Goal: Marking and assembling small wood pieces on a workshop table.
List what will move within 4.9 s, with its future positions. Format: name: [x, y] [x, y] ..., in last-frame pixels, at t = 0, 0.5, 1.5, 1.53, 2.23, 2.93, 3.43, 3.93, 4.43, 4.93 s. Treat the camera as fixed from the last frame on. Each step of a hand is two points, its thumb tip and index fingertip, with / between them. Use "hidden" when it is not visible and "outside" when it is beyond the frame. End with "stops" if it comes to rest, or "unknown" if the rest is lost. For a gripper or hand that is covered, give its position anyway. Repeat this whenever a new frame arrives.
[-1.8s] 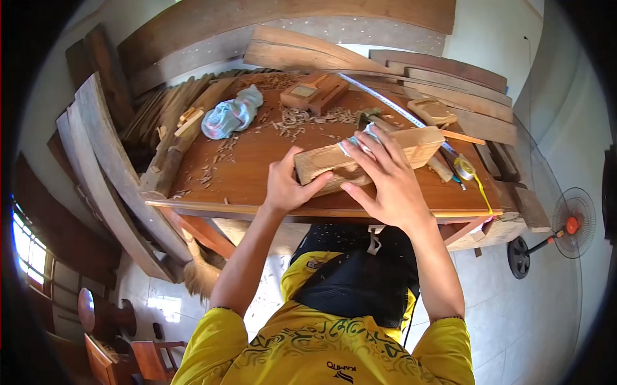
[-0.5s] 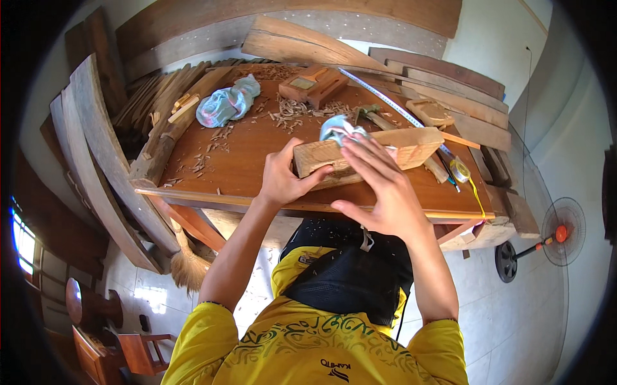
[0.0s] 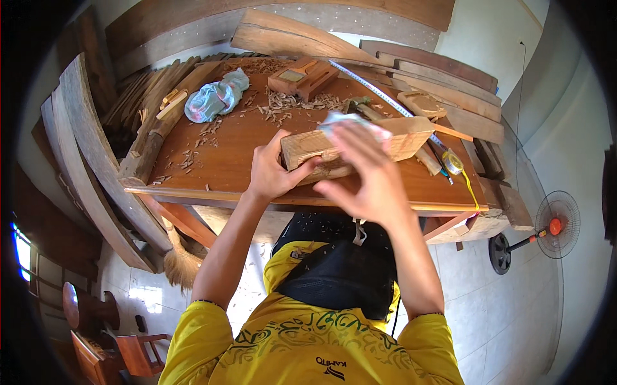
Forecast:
long carved wooden block: [357, 149] [356, 151] [347, 152] [348, 151] [350, 145] [345, 145] [345, 142] [354, 141] [355, 141] [349, 135]
light blue and pink rag with lettering: [349, 125] [409, 118] [410, 123] [409, 124] [401, 112] [377, 114] [382, 122] [392, 126] [390, 127] [391, 122]
straw broom: [179, 260] [179, 260] [179, 260] [179, 260] [179, 260] [179, 260] [179, 260] [171, 231] [152, 233] [195, 332]
left hand: [316, 161]/[300, 146] [318, 166]/[302, 149] [311, 163]/[294, 145] [312, 164]/[295, 145] [342, 159]/[317, 139] [342, 161]/[320, 141] [215, 137]/[182, 126] [175, 198]/[163, 191] [147, 207]/[150, 207] [193, 338]/[180, 331]
right hand: [327, 184]/[339, 133] [440, 141]/[430, 126] [415, 142]/[410, 125] [418, 140]/[415, 125] [421, 133]/[413, 118] [407, 145]/[393, 131] [379, 150]/[371, 112] [386, 151]/[382, 113] [389, 151]/[385, 117] [386, 138]/[382, 109]

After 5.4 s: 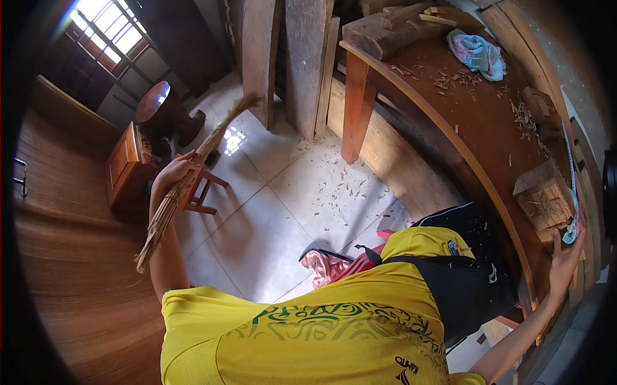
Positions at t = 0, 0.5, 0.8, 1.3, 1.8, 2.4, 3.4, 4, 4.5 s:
long carved wooden block: [546, 199] [547, 205] [548, 206] [544, 200] [544, 201] [540, 201] [550, 212] [547, 210] [544, 240]
light blue and pink rag with lettering: [572, 226] [573, 235] [573, 237] [572, 233] [571, 235] [569, 227] [559, 187] [572, 200] [566, 237]
straw broom: [198, 162] [200, 167] [221, 176] [256, 198] [220, 122] [288, 94] [357, 158] stops
left hand: [194, 168]/[195, 153] [206, 170]/[207, 165] [227, 176]/[228, 173] [244, 200]/[252, 190] [174, 157]/[175, 139] [288, 60]/[277, 63] [536, 194]/[543, 159] [526, 192]/[533, 160] [514, 221]/[536, 197]
right hand: [561, 231]/[576, 213] [562, 237]/[578, 223] [562, 239]/[578, 228] [561, 234]/[577, 221] [560, 234]/[576, 222] [554, 234]/[575, 215] [557, 220]/[562, 193] [566, 246]/[572, 222] [550, 262]/[569, 239]

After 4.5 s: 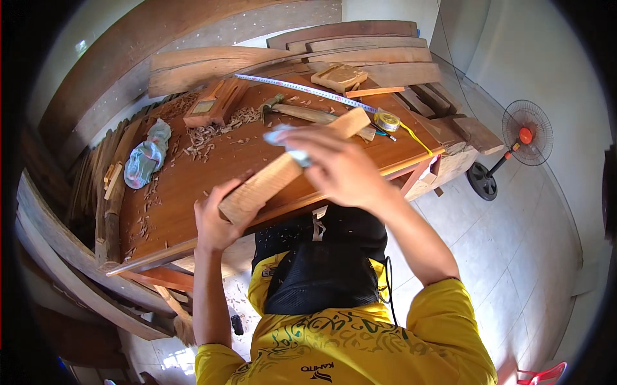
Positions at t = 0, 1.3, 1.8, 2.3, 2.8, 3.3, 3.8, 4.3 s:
long carved wooden block: [292, 167] [287, 180] [285, 174] [282, 180] [290, 174] stops
light blue and pink rag with lettering: [287, 142] [296, 151] [232, 180] [242, 165] [221, 211] [262, 157] [244, 193] [328, 136]
left hand: [258, 207]/[237, 179] [258, 235]/[238, 172] [255, 223]/[219, 170] [254, 224]/[224, 175] stops
right hand: [313, 166]/[288, 139] [307, 149]/[303, 139] [256, 191]/[236, 188] [263, 174]/[237, 174] [251, 220]/[229, 227] [275, 171]/[253, 168] [280, 207]/[250, 212] [349, 166]/[321, 153]

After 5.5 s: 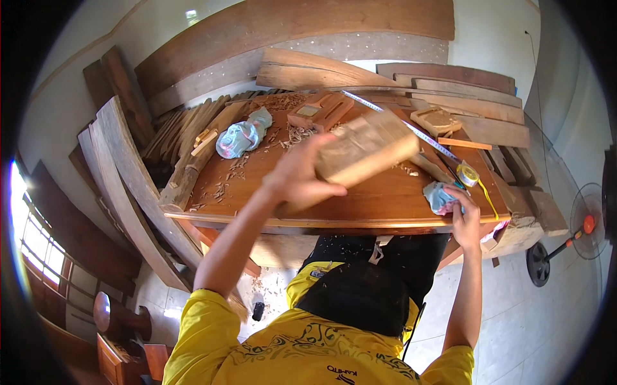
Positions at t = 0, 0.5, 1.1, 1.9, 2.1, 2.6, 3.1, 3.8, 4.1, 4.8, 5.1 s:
long carved wooden block: [357, 154] [271, 114] [265, 127] stops
light blue and pink rag with lettering: [441, 197] [433, 197] [440, 201] [429, 203] [399, 204] [414, 195] stops
reddish wooden tool tray: [322, 113] [322, 113] [322, 113] [322, 113] [322, 113] [322, 113] [322, 113] [326, 122] [323, 129] stops
orange-handled paintbrush: [312, 107] [312, 107] [312, 107] [312, 107] [312, 107] [312, 107] [312, 107] [315, 113] [313, 120] stops
wood-handled carving knife: hidden hidden hidden hidden hidden hidden [451, 149] [456, 135] [418, 120] [324, 137] [325, 137]
left hand: [339, 192]/[334, 135] [275, 113]/[258, 109] [276, 132]/[241, 118] [330, 124]/[304, 105] [324, 119]/[302, 104] [323, 121]/[303, 105] [327, 121]/[307, 105] [318, 129]/[305, 109] [311, 138]/[304, 115] [304, 122]/[305, 118] [304, 124]/[305, 118]
right hand: [457, 204]/[446, 192] [444, 208]/[435, 197] [450, 210]/[440, 200] [434, 209]/[433, 202] [408, 215]/[403, 197] [440, 170]/[437, 156] [467, 148]/[462, 145] [458, 140]/[456, 137] [424, 123]/[420, 118] [332, 132]/[325, 132] [334, 133]/[327, 130]

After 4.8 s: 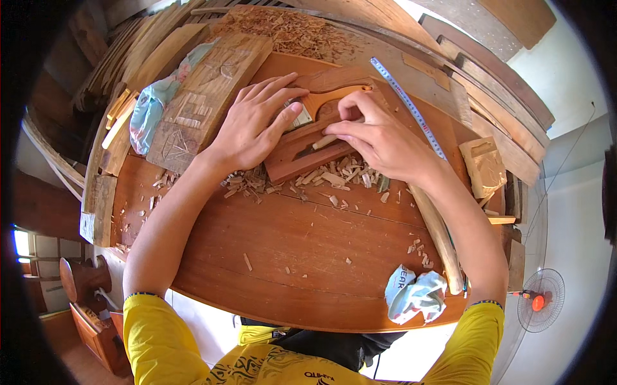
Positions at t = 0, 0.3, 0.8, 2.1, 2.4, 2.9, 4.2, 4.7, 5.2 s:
reddish wooden tool tray: [318, 130] [318, 131] [332, 130] [317, 125] [315, 124] [324, 123] [326, 137] stops
orange-handled paintbrush: [318, 102] [317, 104] [312, 99] [301, 92] [298, 92] [309, 95] [323, 112] stops
wood-handled carving knife: [323, 142] [325, 144] [439, 139] [469, 194] stops
wood-handled carving knife: [478, 201] [478, 201] [478, 201] [478, 201] [471, 211] [477, 209] [334, 155] stops
left hand: [294, 107]/[299, 88] [293, 111]/[299, 89] [285, 111]/[289, 86] [271, 105]/[278, 82] [269, 106]/[276, 82] [283, 114]/[289, 88] [309, 158]/[315, 150] [312, 160]/[313, 151] [306, 163]/[308, 155]
right hand: [342, 141]/[329, 133] [344, 143]/[333, 132] [448, 151]/[443, 140] [486, 213]/[485, 205] [479, 218]/[481, 210] [481, 216]/[483, 209] [359, 156]/[355, 148] [362, 152]/[364, 144] [355, 155]/[356, 145]

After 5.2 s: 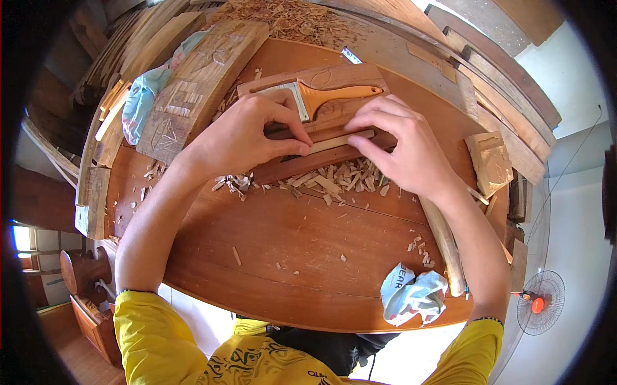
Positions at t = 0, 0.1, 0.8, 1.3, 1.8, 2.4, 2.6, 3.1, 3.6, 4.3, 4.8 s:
reddish wooden tool tray: [323, 123] [323, 123] [298, 137] [321, 127] [332, 115] [283, 187] [322, 248] [328, 252] [325, 266] stops
orange-handled paintbrush: [316, 98] [316, 98] [290, 106] [313, 99] [315, 93] [277, 156] [322, 224] [323, 227] [325, 250] stops
wood-handled carving knife: [333, 142] [330, 143] [308, 149] [308, 149] [330, 138] [276, 244] [305, 292] [309, 283] [309, 299] stops
small square carved wooden block: [490, 163] [490, 163] [490, 163] [490, 163] [490, 163] [490, 163] [490, 163] [490, 163] [490, 163] [478, 154] [477, 134]
left hand: [300, 152]/[303, 143] [299, 151]/[299, 141] [270, 101]/[267, 67] [296, 124]/[294, 68] [280, 166]/[289, 72] [227, 240]/[221, 142] [252, 281]/[272, 201] [255, 265]/[301, 208] [246, 274]/[272, 232] [256, 300]/[269, 287] [268, 255]/[278, 230]
right hand: [353, 144]/[354, 133] [342, 147]/[340, 133] [278, 43]/[282, 27] [353, 68]/[347, 46] [359, 97]/[366, 44] [335, 158]/[337, 100] [360, 230]/[367, 182] [359, 226]/[383, 210] [372, 226]/[395, 212] [468, 175]/[492, 130] [463, 157]/[488, 109]

